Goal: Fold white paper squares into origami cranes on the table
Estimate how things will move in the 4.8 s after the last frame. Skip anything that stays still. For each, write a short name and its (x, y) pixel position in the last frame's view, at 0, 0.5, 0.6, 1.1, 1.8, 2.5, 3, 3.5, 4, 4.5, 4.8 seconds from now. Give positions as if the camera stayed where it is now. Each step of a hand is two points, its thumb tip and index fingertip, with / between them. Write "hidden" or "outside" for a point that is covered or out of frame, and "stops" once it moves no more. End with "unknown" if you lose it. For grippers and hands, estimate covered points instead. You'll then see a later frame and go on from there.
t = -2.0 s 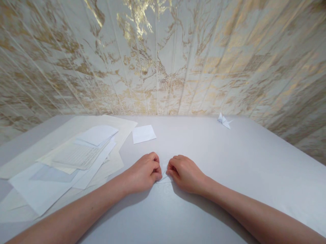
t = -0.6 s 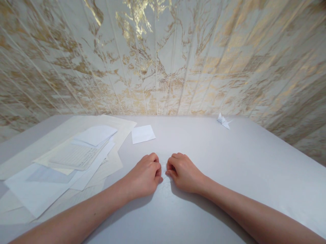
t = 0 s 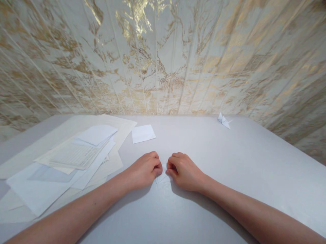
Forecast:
left hand: (158, 170)/(160, 177) (159, 178)/(160, 178) (159, 181)/(160, 179) (157, 178)/(158, 184) (160, 174)/(159, 178) (161, 178)/(158, 180) (160, 177)/(159, 179) (161, 176)/(161, 178) (159, 176)/(161, 171) (160, 176)/(162, 173) (157, 177)/(161, 172)

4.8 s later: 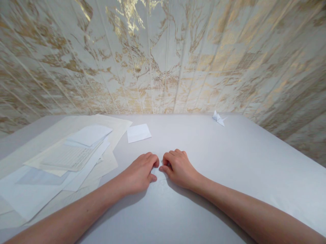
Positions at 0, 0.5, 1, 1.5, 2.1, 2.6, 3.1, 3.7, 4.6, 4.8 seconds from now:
partly folded white origami paper: (158, 172) (159, 171) (158, 173) (159, 172) (159, 166) (157, 170) (157, 170) stops
left hand: (152, 176)/(156, 171) (151, 177)/(157, 182) (140, 184)/(147, 193) (154, 179)/(152, 165) (151, 167)/(153, 175) (146, 175)/(152, 178) (146, 177)/(151, 177) (148, 172)/(151, 176) (152, 169)/(152, 174) (152, 169)/(152, 174)
right hand: (161, 168)/(165, 167) (162, 168)/(166, 168) (162, 167)/(165, 167) (166, 173)/(165, 166) (167, 167)/(163, 171) (162, 180)/(163, 180) (163, 173)/(163, 179) (164, 170)/(164, 176) (164, 171)/(166, 176) (165, 171)/(167, 172)

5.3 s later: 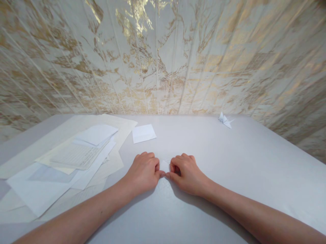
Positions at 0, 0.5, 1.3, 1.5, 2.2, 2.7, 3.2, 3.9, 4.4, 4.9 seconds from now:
partly folded white origami paper: (164, 168) (164, 169) (166, 171) (167, 167) (156, 178) (160, 178) (163, 181) (161, 177) (160, 172) (159, 169)
left hand: (163, 172)/(155, 175) (156, 170)/(156, 166) (157, 174)/(156, 173) (158, 169)/(155, 170) (155, 170)/(164, 158) (163, 182)/(162, 180) (163, 187)/(158, 190) (154, 177)/(156, 182) (155, 175)/(155, 179) (155, 168)/(153, 174)
right hand: (168, 173)/(174, 176) (168, 177)/(174, 176) (171, 177)/(167, 161) (172, 174)/(167, 161) (173, 174)/(164, 172) (165, 179)/(164, 182) (167, 182)/(165, 181) (165, 179)/(163, 176) (166, 175)/(163, 177) (166, 173)/(165, 177)

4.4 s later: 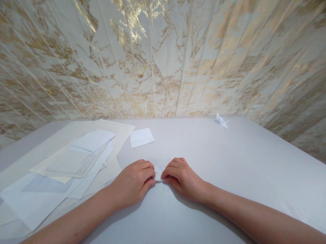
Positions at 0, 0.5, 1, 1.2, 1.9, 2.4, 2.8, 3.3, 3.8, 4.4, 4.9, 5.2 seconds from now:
left hand: (154, 180)/(153, 184) (154, 173)/(152, 178) (154, 172)/(150, 178) (154, 172)/(151, 178) (154, 173)/(151, 178) (154, 173)/(151, 178) (154, 172)/(151, 178) (154, 173)/(151, 179) (152, 171)/(149, 177) (152, 171)/(152, 175) (156, 171)/(152, 168) (154, 173)/(153, 164)
right hand: (165, 179)/(162, 181) (165, 177)/(164, 181) (166, 175)/(165, 180) (166, 175)/(165, 180) (168, 175)/(166, 179) (163, 173)/(168, 176) (165, 174)/(169, 177) (161, 177)/(169, 178) stops

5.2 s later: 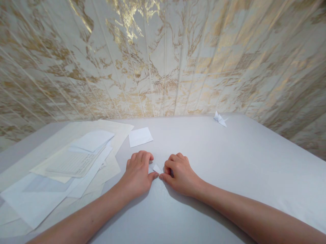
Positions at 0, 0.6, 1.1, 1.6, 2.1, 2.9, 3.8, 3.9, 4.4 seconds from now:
partly folded white origami paper: (155, 170) (155, 171) (155, 170) (155, 172) (159, 163) (167, 158) (169, 156) stops
left hand: (153, 172)/(152, 163) (150, 171)/(150, 163) (154, 170)/(152, 162) (149, 174)/(150, 169) (165, 164)/(162, 163) (169, 159)/(167, 159) (172, 158)/(170, 161) (172, 158)/(171, 161) (171, 157)/(167, 160)
right hand: (160, 175)/(167, 177) (163, 175)/(168, 177) (163, 175)/(166, 175) (165, 176)/(161, 171) (168, 165)/(167, 168) (173, 162)/(178, 166) (169, 163)/(171, 147) (171, 160)/(173, 145) (171, 162)/(168, 145)

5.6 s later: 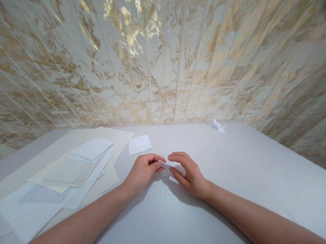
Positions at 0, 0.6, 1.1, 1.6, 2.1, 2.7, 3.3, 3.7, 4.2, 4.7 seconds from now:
partly folded white origami paper: (166, 165) (166, 166) (167, 167) (168, 169) (165, 166) (165, 162) (165, 160) (165, 158) (165, 160) (165, 161)
left hand: (165, 164)/(166, 162) (165, 162)/(167, 161) (164, 165)/(168, 166) (160, 168)/(171, 167) (158, 162)/(163, 167) (161, 162)/(163, 162) (161, 161)/(162, 166) (165, 162)/(165, 166) (162, 164)/(166, 167) (164, 164)/(165, 165)
right hand: (173, 169)/(168, 161) (171, 170)/(170, 165) (172, 169)/(169, 169) (173, 165)/(175, 165) (167, 170)/(168, 163) (172, 164)/(171, 166) (172, 165)/(170, 167) (172, 165)/(170, 168) (170, 167)/(170, 166) (170, 166)/(170, 165)

